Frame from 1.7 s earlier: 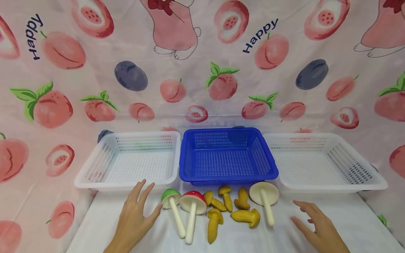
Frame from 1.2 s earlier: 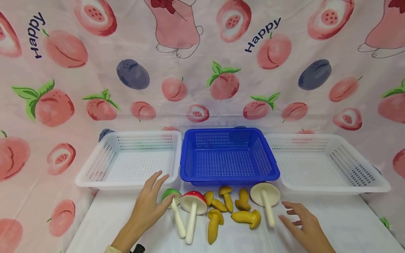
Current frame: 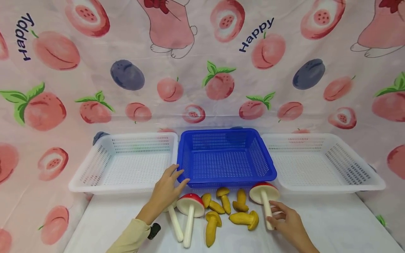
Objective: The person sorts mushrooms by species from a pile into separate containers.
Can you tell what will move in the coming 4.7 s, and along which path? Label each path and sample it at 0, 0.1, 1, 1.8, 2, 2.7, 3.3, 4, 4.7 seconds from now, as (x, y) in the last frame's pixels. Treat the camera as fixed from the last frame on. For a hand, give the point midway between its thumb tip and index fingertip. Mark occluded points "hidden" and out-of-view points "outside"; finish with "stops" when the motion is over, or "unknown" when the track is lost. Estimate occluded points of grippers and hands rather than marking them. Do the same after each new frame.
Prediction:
red-capped mushroom with white stem: (265, 198) (266, 198) (273, 194) (282, 178) (284, 175) (288, 163) (288, 158) (287, 161) (283, 166)
right hand: (268, 210) (269, 210) (278, 208) (287, 192) (289, 188) (293, 175) (293, 169) (291, 169) (286, 173)

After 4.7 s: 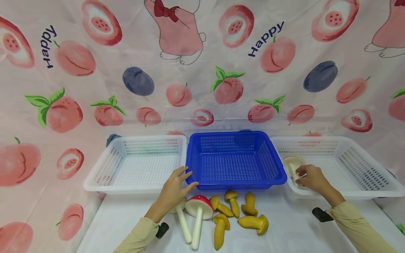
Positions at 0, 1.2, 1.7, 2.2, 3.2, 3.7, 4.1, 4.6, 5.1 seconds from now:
red-capped mushroom with white spots: (199, 214) (199, 214) (199, 214) (199, 214) (199, 214) (199, 214) (198, 213) (204, 217) (221, 213)
right hand: (297, 176) (287, 180) (271, 192) (252, 202) (218, 217) (201, 222) (197, 222) (206, 227) (223, 223)

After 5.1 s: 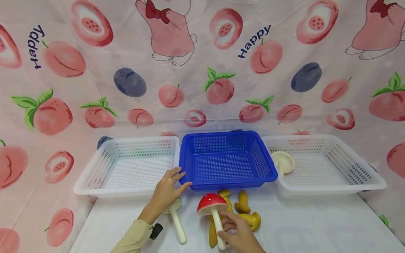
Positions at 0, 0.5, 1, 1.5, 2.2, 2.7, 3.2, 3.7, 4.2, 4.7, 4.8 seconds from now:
red-capped mushroom with white spots: (215, 212) (233, 202) (249, 194) (265, 182) (286, 169) (300, 162) (307, 160) (307, 158) (310, 162) (306, 169) (307, 169)
right hand: (217, 221) (235, 212) (252, 203) (269, 192) (289, 178) (303, 170) (310, 168) (312, 166) (314, 169) (311, 173) unknown

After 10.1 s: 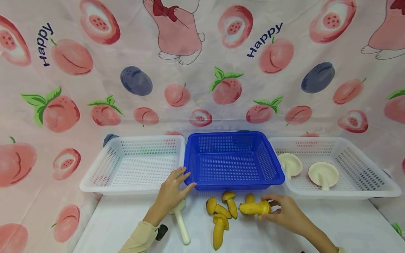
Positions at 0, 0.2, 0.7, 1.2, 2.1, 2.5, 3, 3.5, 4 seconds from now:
yellow mushroom with thick stem: (256, 209) (256, 205) (256, 193) (255, 181) (252, 170) (251, 170) (248, 174) (247, 177) (247, 176)
right hand: (260, 207) (261, 204) (262, 192) (260, 181) (257, 169) (256, 169) stops

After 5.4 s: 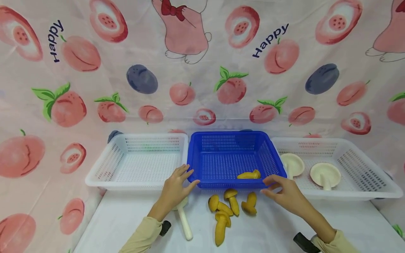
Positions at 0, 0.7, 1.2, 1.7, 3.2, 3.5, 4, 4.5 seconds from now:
yellow mushroom with brownish cap: (250, 204) (250, 204) (250, 204) (249, 202) (249, 197) (248, 194) (245, 186) (241, 175)
right hand: (263, 187) (258, 197) (252, 201) (248, 201) (252, 198) (252, 195) (250, 188) (246, 177)

